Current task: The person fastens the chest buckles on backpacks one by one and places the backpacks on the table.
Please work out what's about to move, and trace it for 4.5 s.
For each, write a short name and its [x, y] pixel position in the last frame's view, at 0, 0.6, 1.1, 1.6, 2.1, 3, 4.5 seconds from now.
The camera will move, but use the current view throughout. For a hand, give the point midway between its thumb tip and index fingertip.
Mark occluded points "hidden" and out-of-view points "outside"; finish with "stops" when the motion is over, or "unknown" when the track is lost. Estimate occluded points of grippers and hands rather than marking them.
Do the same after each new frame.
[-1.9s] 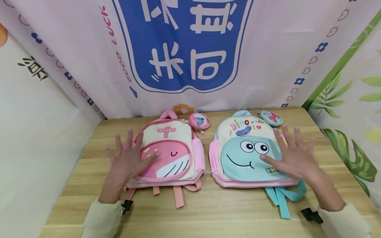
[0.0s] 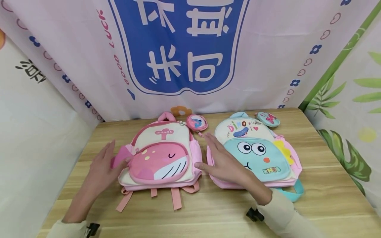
pink whale backpack: [162, 155] [162, 155] [162, 155] [161, 155] [155, 156] [147, 151] [141, 145]
left hand: [117, 150] [121, 153] [120, 156] [120, 158] [112, 157] [103, 142] [104, 127]
right hand: [194, 148] [187, 150] [187, 152] [186, 154] [180, 156] [175, 155] [169, 157]

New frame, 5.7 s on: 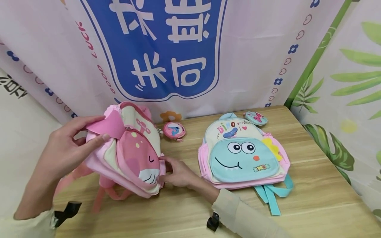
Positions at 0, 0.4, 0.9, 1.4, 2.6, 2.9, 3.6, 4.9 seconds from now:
pink whale backpack: [126, 149] [127, 150] [127, 150] [128, 149] [129, 150] [129, 150] [137, 150] [162, 151]
left hand: [100, 128] [107, 126] [110, 125] [113, 125] [117, 126] [119, 125] [129, 124] [123, 138]
right hand: [152, 168] [150, 170] [151, 169] [150, 169] [150, 166] [150, 159] [149, 125] [174, 122]

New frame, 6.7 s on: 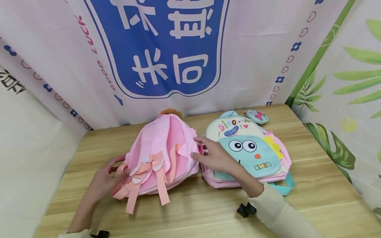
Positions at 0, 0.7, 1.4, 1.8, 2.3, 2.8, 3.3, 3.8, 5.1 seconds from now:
pink whale backpack: [163, 155] [155, 157] stops
left hand: [125, 163] [119, 164] [116, 168] [116, 168] [114, 167] [121, 166] [127, 169] [129, 172] [125, 176]
right hand: [188, 146] [184, 155] [183, 159] [183, 159] [182, 159] [164, 158] [147, 160] [142, 164] [144, 165]

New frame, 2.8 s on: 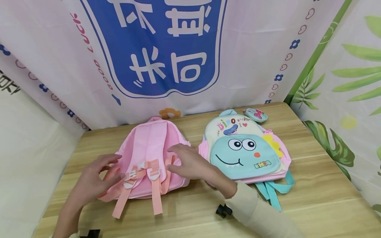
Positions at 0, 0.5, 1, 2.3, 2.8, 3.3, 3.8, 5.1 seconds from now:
left hand: [119, 167] [125, 170] [128, 173] [124, 176] [126, 169] [137, 156] [139, 157] [146, 162]
right hand: [163, 158] [146, 160] [141, 164] [143, 165] [146, 166] [155, 158] stops

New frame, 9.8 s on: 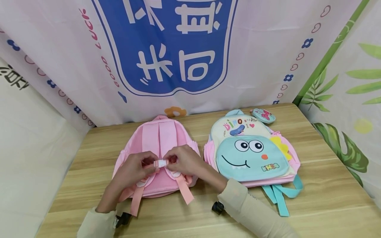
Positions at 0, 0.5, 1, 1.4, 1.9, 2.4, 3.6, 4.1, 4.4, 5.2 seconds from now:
light blue dinosaur backpack: [249, 151] [249, 151] [249, 151] [249, 151] [249, 151] [249, 151] [249, 151] [247, 147] [243, 144] [229, 138]
left hand: [153, 166] [153, 166] [160, 157] [183, 151] [205, 143] [215, 142] [214, 151] [209, 145] [206, 138] [197, 131]
right hand: [161, 163] [161, 161] [184, 152] [209, 144] [238, 138] [261, 137] [267, 145] [264, 142] [260, 143] [244, 140]

